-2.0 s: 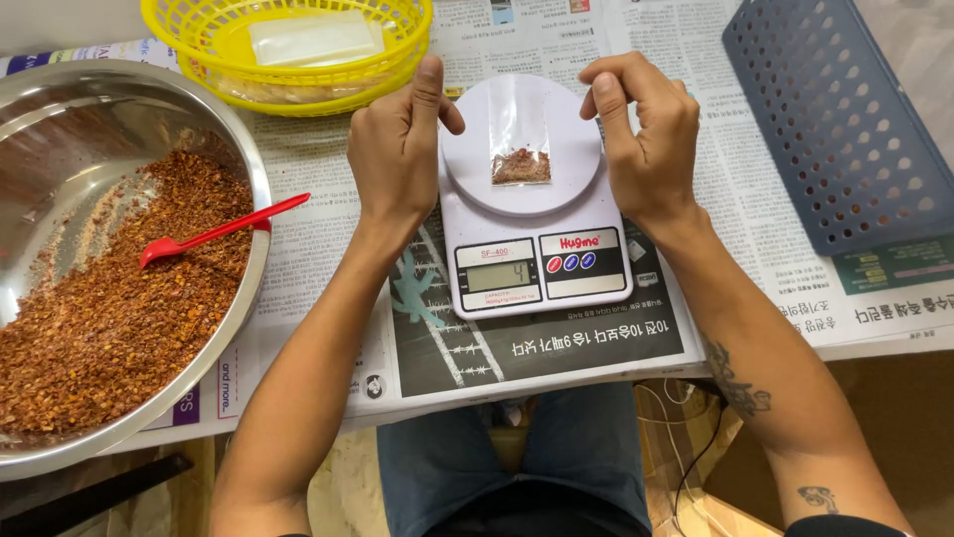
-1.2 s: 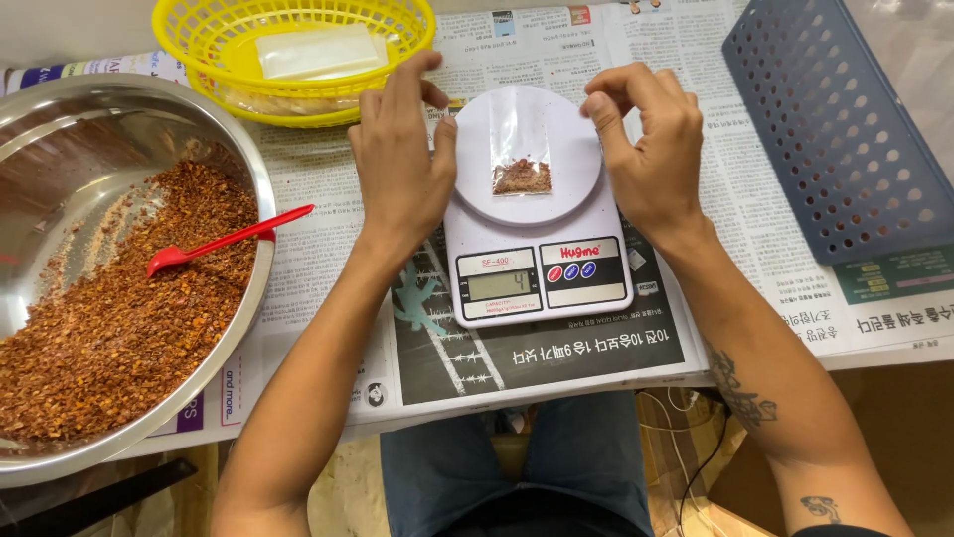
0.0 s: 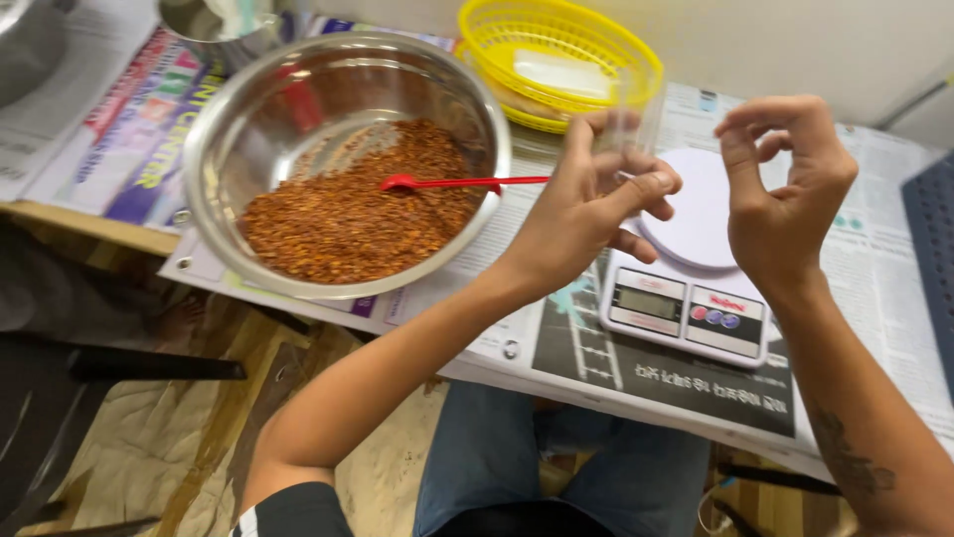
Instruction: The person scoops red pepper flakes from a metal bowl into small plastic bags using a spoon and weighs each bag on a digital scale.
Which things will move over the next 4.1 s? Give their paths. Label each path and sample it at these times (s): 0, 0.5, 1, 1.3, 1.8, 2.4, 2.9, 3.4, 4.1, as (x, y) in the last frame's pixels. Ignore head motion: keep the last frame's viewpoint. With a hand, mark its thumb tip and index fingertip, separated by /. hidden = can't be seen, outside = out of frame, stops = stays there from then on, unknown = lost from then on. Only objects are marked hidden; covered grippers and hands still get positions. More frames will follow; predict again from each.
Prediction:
small clear plastic bag of pepper flakes: (629, 146) (314, 92) (300, 105) (299, 108) (304, 115) (307, 127) (313, 131) (308, 121) (301, 117)
red plastic spoon: (462, 182) (429, 175) (406, 107) (401, 75) (406, 92) (424, 71) (439, 60) (430, 122) (386, 54)
left hand: (673, 179)/(637, 128) (298, 101)/(300, 71) (284, 104)/(288, 77) (281, 114)/(288, 86) (284, 117)/(294, 100) (284, 123)/(288, 122) (287, 131)/(287, 129) (293, 142)/(283, 133) (299, 147)/(285, 131)
right hand: (732, 121)/(729, 127) (456, 175)/(450, 165) (404, 97)/(416, 98) (392, 66)/(404, 61) (399, 74)/(410, 81) (431, 58)/(431, 58) (448, 44)/(450, 50) (443, 106)/(440, 115) (409, 34)/(400, 42)

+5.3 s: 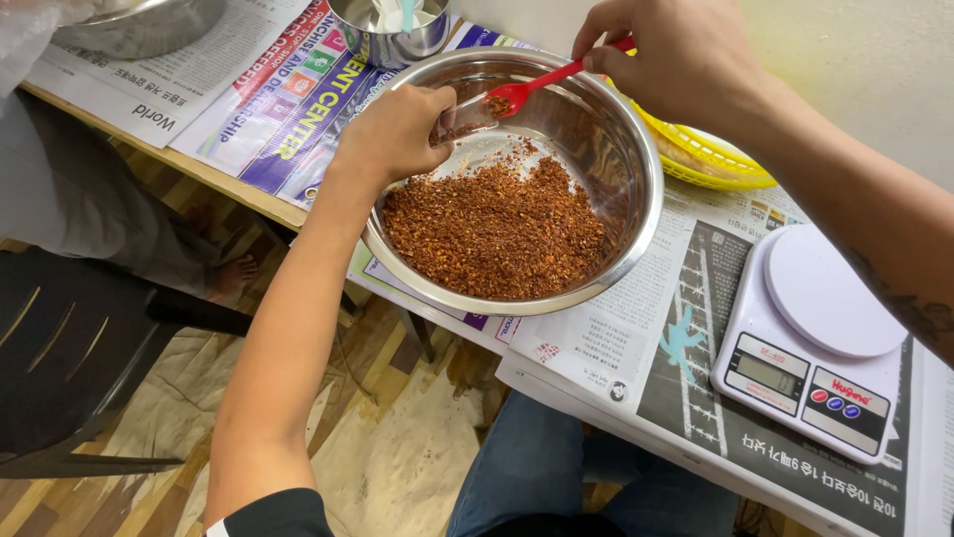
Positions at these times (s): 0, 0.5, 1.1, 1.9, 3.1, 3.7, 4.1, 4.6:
small clear plastic bag of pepper flakes: (462, 118) (460, 118) (449, 97) (606, 124) (928, 278) (898, 266) (893, 267) (889, 269)
red plastic spoon: (563, 72) (556, 80) (610, 84) (559, 214) stops
left hand: (444, 147)/(440, 136) (444, 149)/(440, 134) (448, 127)/(454, 115) (621, 86)/(667, 62) (907, 266)/(915, 268) (876, 276)/(891, 245) (870, 284)/(875, 269) (868, 291)/(871, 274)
right hand: (591, 55)/(578, 60) (589, 67)/(578, 59) (654, 73)/(649, 74) (597, 153)/(607, 112) (939, 263)/(941, 254) (886, 273)/(934, 239) (864, 289)/(905, 262) (877, 279)/(892, 280)

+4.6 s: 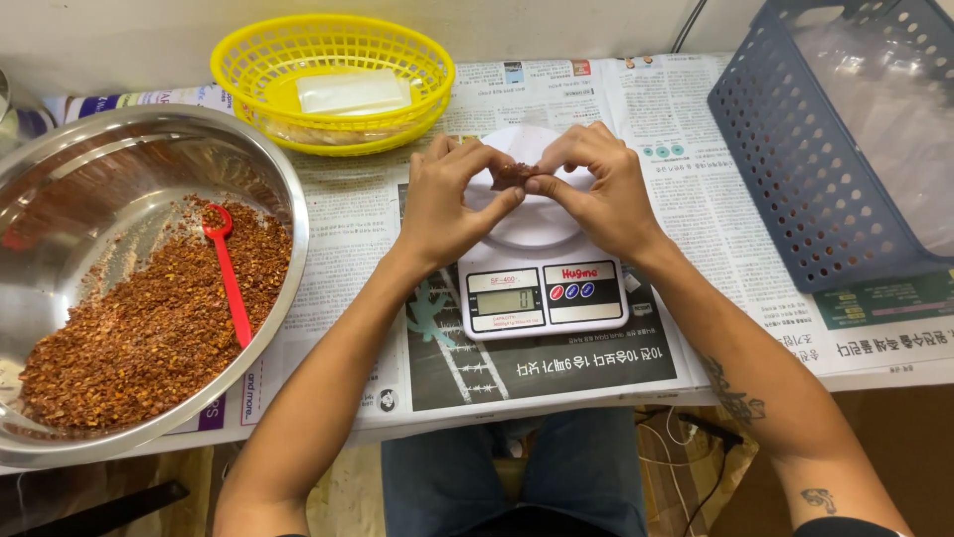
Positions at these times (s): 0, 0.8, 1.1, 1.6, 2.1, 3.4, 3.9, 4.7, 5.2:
small clear plastic bag of pepper flakes: (516, 169) (529, 180) (522, 176) (517, 178) (530, 190) (523, 192) (523, 192) (496, 188) (164, 218)
left hand: (521, 194)/(515, 178) (529, 189)/(524, 179) (520, 188)/(520, 181) (527, 185)/(519, 178) (523, 186)/(504, 190) (477, 148)/(485, 153) (501, 167)/(485, 167) (534, 207)/(515, 154) (211, 240)/(202, 225)
right hand: (522, 179)/(532, 174) (550, 182)/(542, 182) (540, 184)/(545, 177) (529, 178)/(530, 172) (539, 174)/(562, 127) (579, 143)/(582, 140) (559, 147)/(565, 142) (517, 180)/(523, 170) (301, 199)/(293, 207)

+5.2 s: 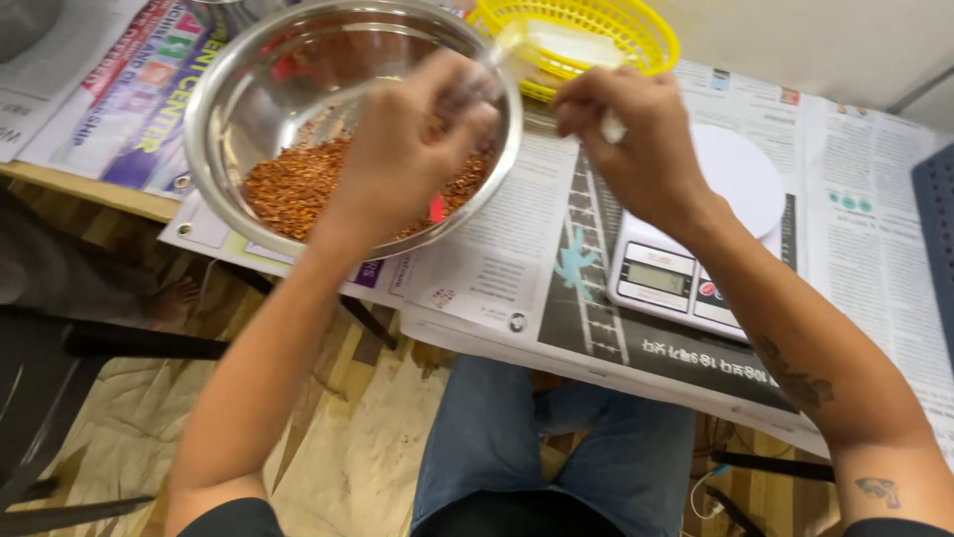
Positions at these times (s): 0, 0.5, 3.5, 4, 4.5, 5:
small clear plastic bag of pepper flakes: (474, 82) (352, 55) (340, 73) (348, 88) (325, 73) (280, 49)
red plastic spoon: (435, 201) (424, 147) hidden hidden hidden (458, 132)
left hand: (493, 115)/(491, 101) (343, 70)/(343, 58) (369, 134)/(363, 116) (370, 139)/(359, 122) (350, 116)/(336, 101) (328, 63)/(329, 38)
right hand: (559, 112)/(555, 115) (418, 182)/(434, 187) unknown

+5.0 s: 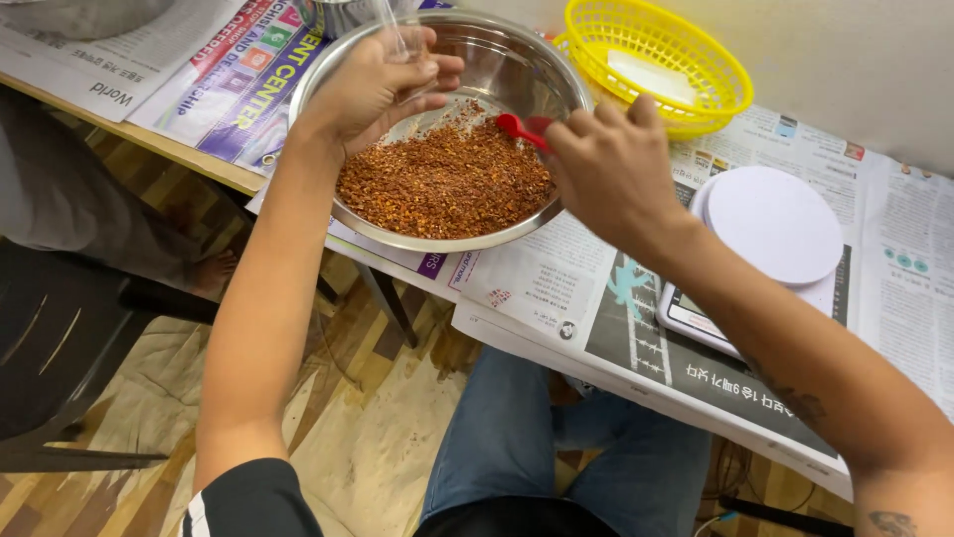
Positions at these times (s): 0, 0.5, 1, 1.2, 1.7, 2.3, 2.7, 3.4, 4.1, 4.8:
small clear plastic bag of pepper flakes: (398, 48) (688, 114) (865, 153) (848, 169) (812, 189) (810, 202) (807, 198) (796, 219) stops
red plastic spoon: (543, 142) (519, 163) stops
left hand: (438, 65)/(440, 43) (709, 86)/(736, 85) (839, 175)/(853, 164) (829, 182)/(837, 166) (800, 197)/(799, 189) (792, 214)/(793, 197) (789, 208)/(786, 197) (793, 205)/(780, 207) (739, 167)/(764, 141) (781, 164)/(774, 170)
right hand: (554, 142)/(565, 147) (682, 134)/(697, 115) (860, 170)/(875, 162) (854, 183)/(866, 175) (816, 204)/(831, 199) (821, 208)/(826, 205) (808, 221)/(843, 194) (822, 208)/(833, 206) (818, 217)/(831, 216) (877, 196)/(868, 226)

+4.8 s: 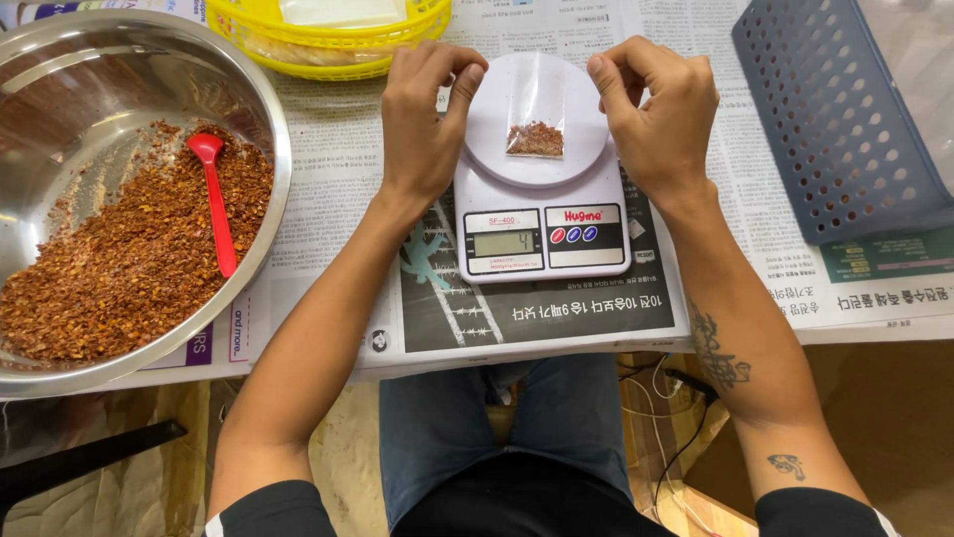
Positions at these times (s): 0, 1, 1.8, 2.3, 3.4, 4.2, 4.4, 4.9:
small clear plastic bag of pepper flakes: (535, 121) (527, 124) (212, 75) outside outside outside outside outside
red plastic spoon: (216, 203) (216, 203) (216, 203) (215, 198) (85, 103) (88, 122) (68, 139) (165, 39)
left hand: (482, 65)/(484, 72) (518, 103)/(505, 111) (171, 92)/(214, 37) outside outside outside outside outside
right hand: (594, 54)/(602, 89) (547, 105)/(565, 61) (324, 7)/(320, 21) (207, 227)/(188, 244) (47, 89)/(32, 87) (46, 92)/(48, 100) (25, 115)/(25, 123) (128, 8)/(130, 13)

